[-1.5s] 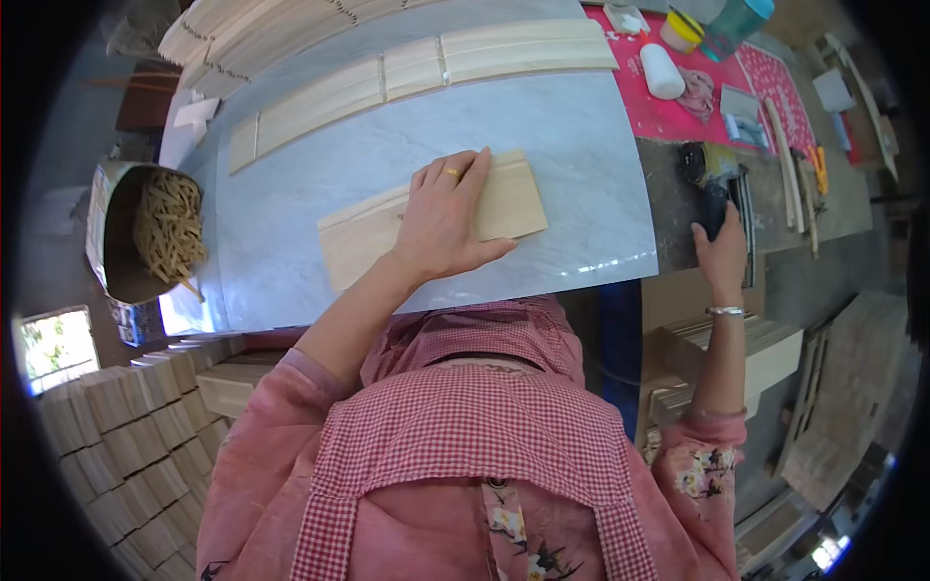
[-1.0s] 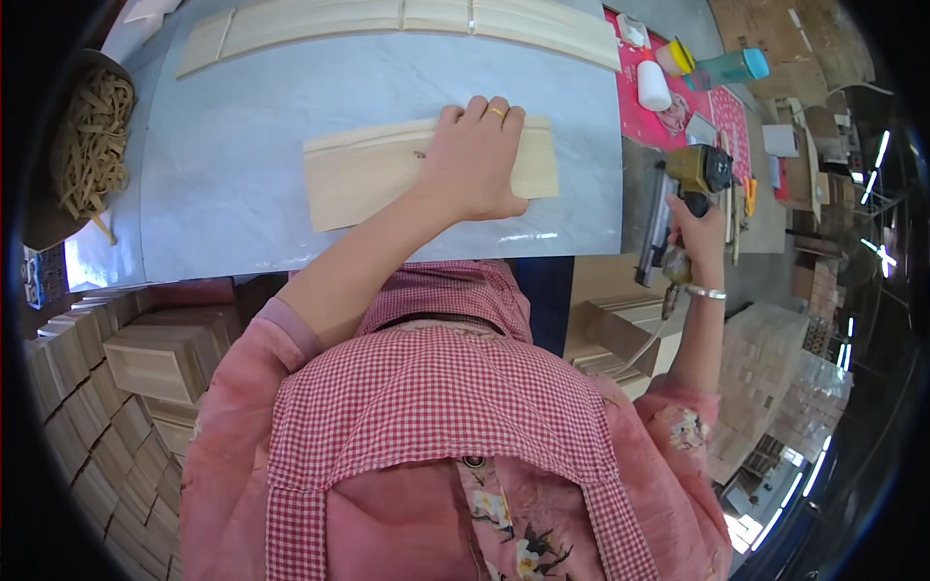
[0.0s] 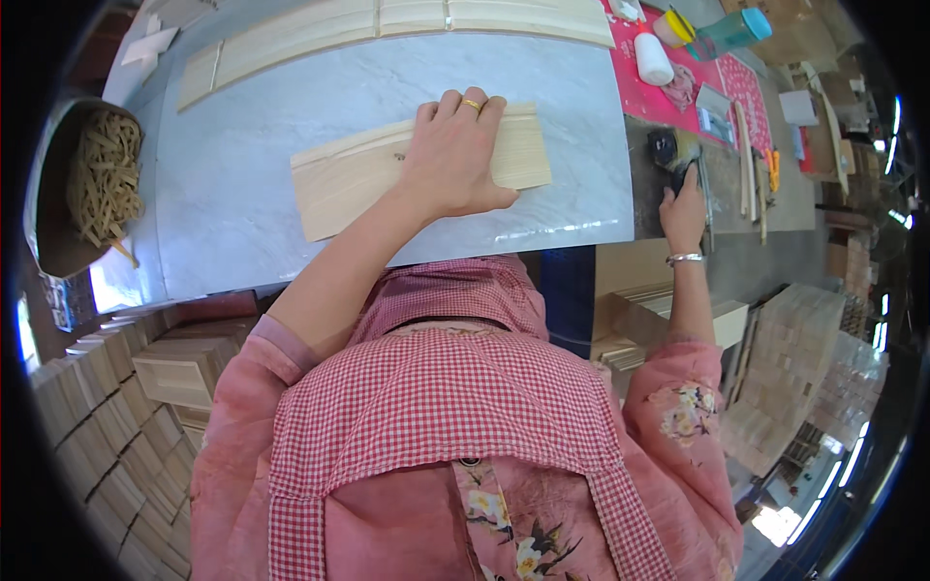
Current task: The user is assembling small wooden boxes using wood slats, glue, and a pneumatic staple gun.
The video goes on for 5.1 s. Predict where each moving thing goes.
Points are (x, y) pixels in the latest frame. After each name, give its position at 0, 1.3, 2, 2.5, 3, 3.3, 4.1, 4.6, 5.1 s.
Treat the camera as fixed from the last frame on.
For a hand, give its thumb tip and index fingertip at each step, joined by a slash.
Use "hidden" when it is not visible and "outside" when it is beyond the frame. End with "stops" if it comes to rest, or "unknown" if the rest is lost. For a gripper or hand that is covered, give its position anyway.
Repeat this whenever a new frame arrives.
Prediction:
yellow and black pneumatic staple gun: (677, 166) (673, 180) (676, 163) (660, 211) (625, 217) (623, 215) (556, 225) (546, 228) (435, 242)
left hand: (505, 186)/(498, 105) (308, 249)/(300, 240) stops
right hand: (669, 191)/(689, 169) (547, 187)/(546, 180) (667, 189)/(688, 171) (649, 222)/(659, 224) (610, 235)/(624, 240) (610, 234)/(621, 236) (557, 256)/(572, 231) (541, 264)/(558, 237) (463, 276)/(490, 241)

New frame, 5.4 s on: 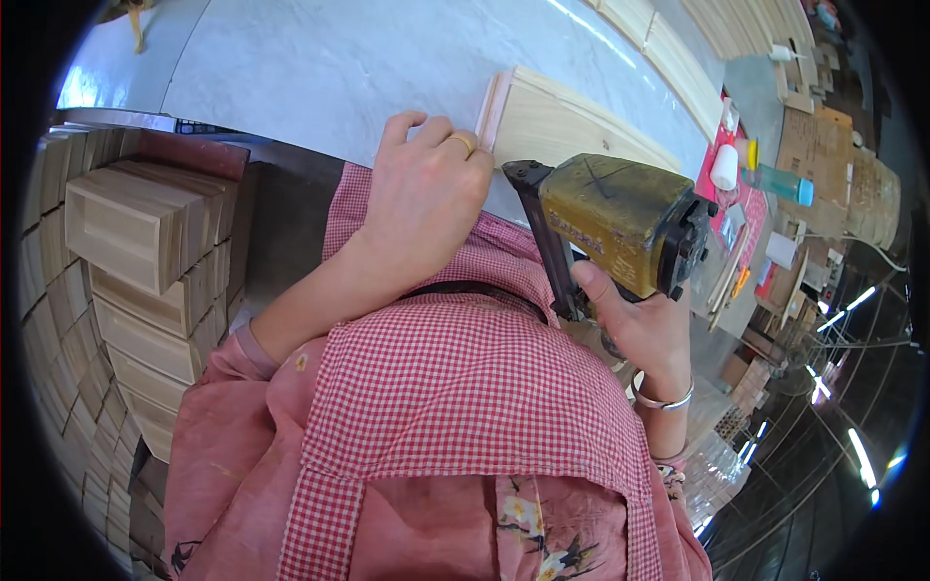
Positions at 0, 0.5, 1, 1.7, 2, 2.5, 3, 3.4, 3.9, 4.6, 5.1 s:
wooden box with a dark knot: (578, 131) (579, 132) (592, 151) (576, 151) (553, 157) (595, 146) (613, 141) (604, 140) (601, 142) (584, 124) (598, 131)
yellow and black pneumatic staple gun: (607, 232) (605, 237) (713, 277) (698, 250) (706, 256) (710, 279) (710, 279) (710, 279) (710, 279) (710, 279) (709, 251)
left hand: (473, 169)/(476, 161) (470, 166)/(477, 154) (472, 74)/(468, 53) (447, 105)/(444, 95) (432, 188)/(418, 154) (556, 236)/(529, 189) (554, 3)/outside (544, 3)/outside (546, 8)/outside (591, 14)/outside (587, 28)/outside
right hand: (583, 263)/(600, 239) (567, 273)/(588, 247) (680, 284)/(695, 276) (672, 252)/(695, 246) (679, 252)/(701, 248) (615, 240)/(600, 223) (601, 241)/(622, 220) (587, 239)/(608, 222) (588, 239)/(610, 223) (664, 246)/(688, 238) (688, 256)/(700, 256)

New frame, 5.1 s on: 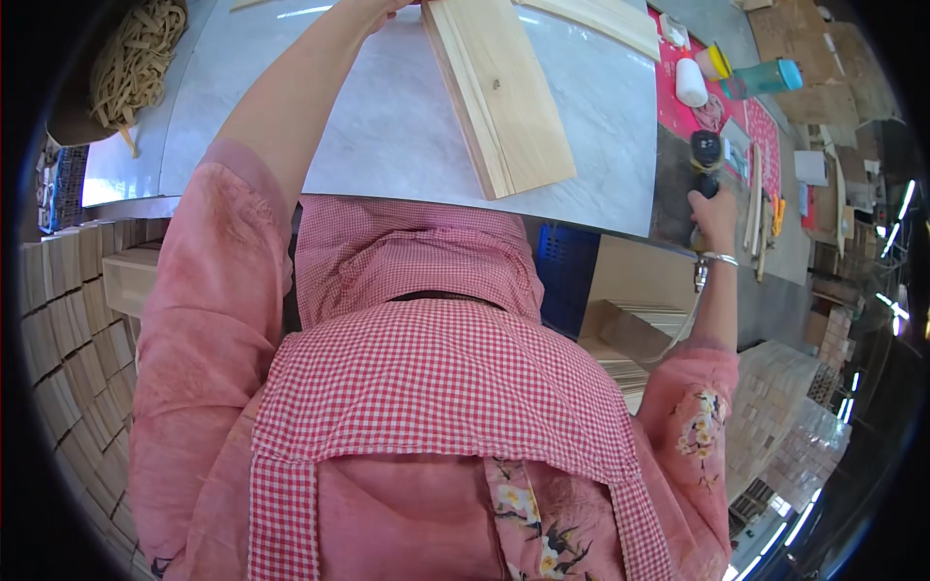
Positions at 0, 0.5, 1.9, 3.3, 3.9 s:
wooden box with a dark knot: (500, 90) (506, 92) (506, 102) (459, 101) (456, 109)
yellow and black pneumatic staple gun: (708, 174) (635, 221) (654, 260) (713, 212) (697, 205)
left hand: (447, 9)/outside (444, 34)/outside (506, 129)/(578, 95) (435, 114)/(420, 65) (335, 137)/(327, 125)
right hand: (693, 194)/(708, 189) (627, 251)/(643, 223) (629, 282)/(641, 270) (694, 220)/(713, 207) (615, 180)/(619, 165)

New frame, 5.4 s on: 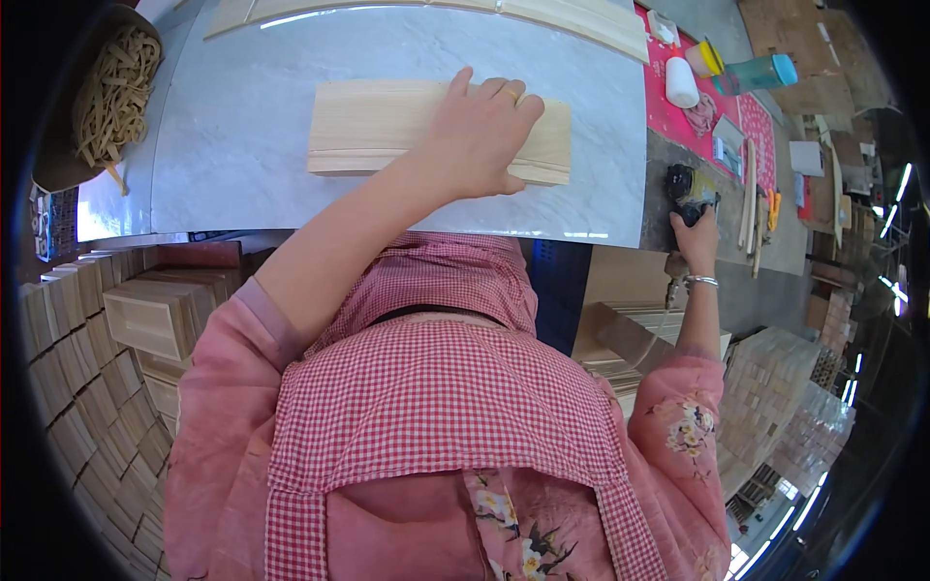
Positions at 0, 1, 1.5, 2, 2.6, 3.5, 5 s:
wooden box with a dark knot: (429, 128) (433, 129) (429, 127) (475, 126) (484, 125) (451, 117) (432, 111)
yellow and black pneumatic staple gun: (692, 206) (651, 229) (644, 233) (635, 220) (614, 199) (493, 198) (449, 159)
left hand: (514, 168)/(521, 110) (523, 159)/(533, 113) (508, 173)/(519, 113) (408, 167)/(408, 124) (427, 166)/(422, 129) (400, 185)/(375, 139) (407, 190)/(378, 140)
right hand: (678, 216)/(698, 213) (629, 247)/(640, 242) (624, 250)/(634, 248) (616, 241)/(628, 241) (596, 226)/(611, 219) (488, 246)/(511, 211) (455, 208)/(484, 174)

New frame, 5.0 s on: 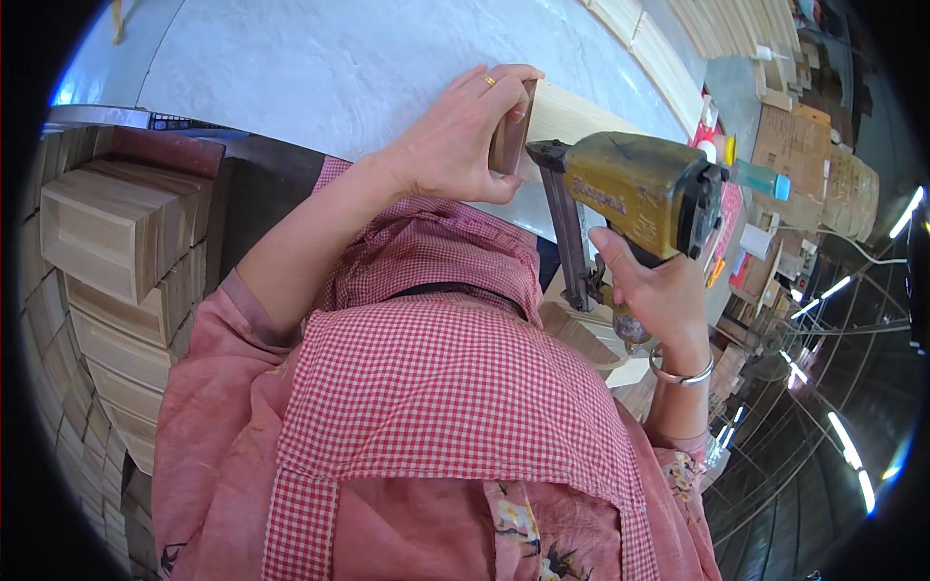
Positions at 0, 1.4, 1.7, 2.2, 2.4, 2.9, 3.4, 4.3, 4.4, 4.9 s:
wooden box with a dark knot: (574, 122) (644, 95) (638, 135) (373, 197) (126, 423) (95, 326) stops
yellow and black pneumatic staple gun: (631, 206) (666, 270) stops
long grooved folding wood slat: (625, 23) (625, 23) (625, 23) (625, 23) (625, 23) (625, 23) (625, 23) (583, 9) (582, 12) (619, 44)
left hand: (504, 175)/(513, 119) (499, 48)/(549, 66) (503, 88)/(564, 102) (347, 182)/(328, 129) (149, 305)/(109, 281) (109, 299)/(101, 289) (98, 291)/(94, 289) outside outside (400, 33)/(431, 12)
right hand: (596, 234)/(616, 212) (594, 197)/(583, 164) (545, 228)/(547, 158) (453, 275)/(454, 194) (415, 287)/(407, 210) (404, 255)/(401, 204) (456, 212)/(455, 170) (641, 132)/(656, 127) (655, 138)/(667, 135) (622, 159)/(623, 141)

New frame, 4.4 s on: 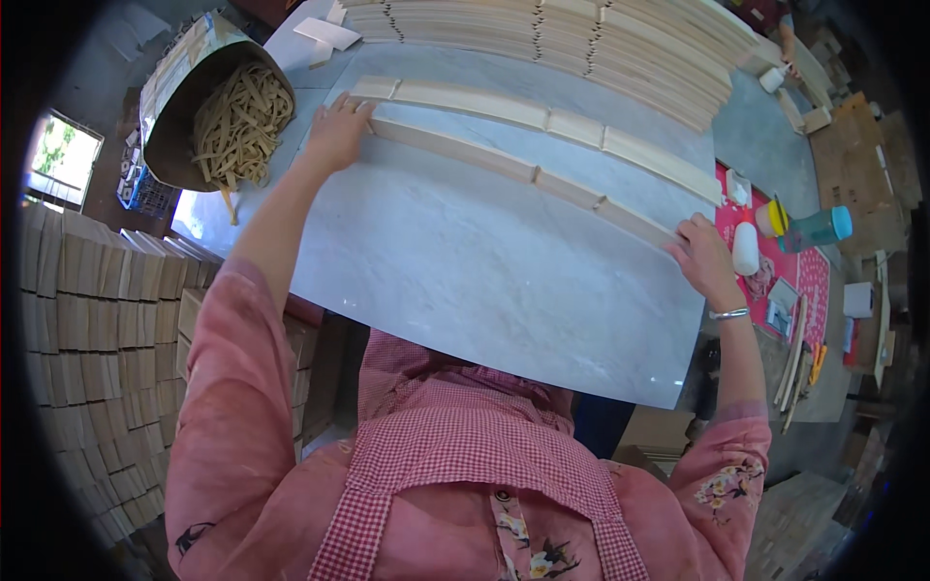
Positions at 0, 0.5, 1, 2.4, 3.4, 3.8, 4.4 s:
long grooved folding wood slat: (520, 170) (549, 178) (513, 257) (481, 282) (498, 269) (508, 262) (510, 267)
tan rubber band: hidden hidden hidden hidden (423, 231) (419, 227) (423, 252)
left hand: (348, 132)/(369, 101) (401, 236)/(424, 212) (427, 243)/(430, 220) (443, 313)/(437, 237) (428, 311)/(416, 218) (426, 305)/(409, 204) (427, 301)/(421, 221)
right hand: (671, 249)/(682, 240) (622, 288)/(620, 269) (510, 314)/(518, 301) (304, 193)/(292, 181) (432, 225)/(438, 224) (433, 243)/(429, 236) (429, 269)/(440, 268)

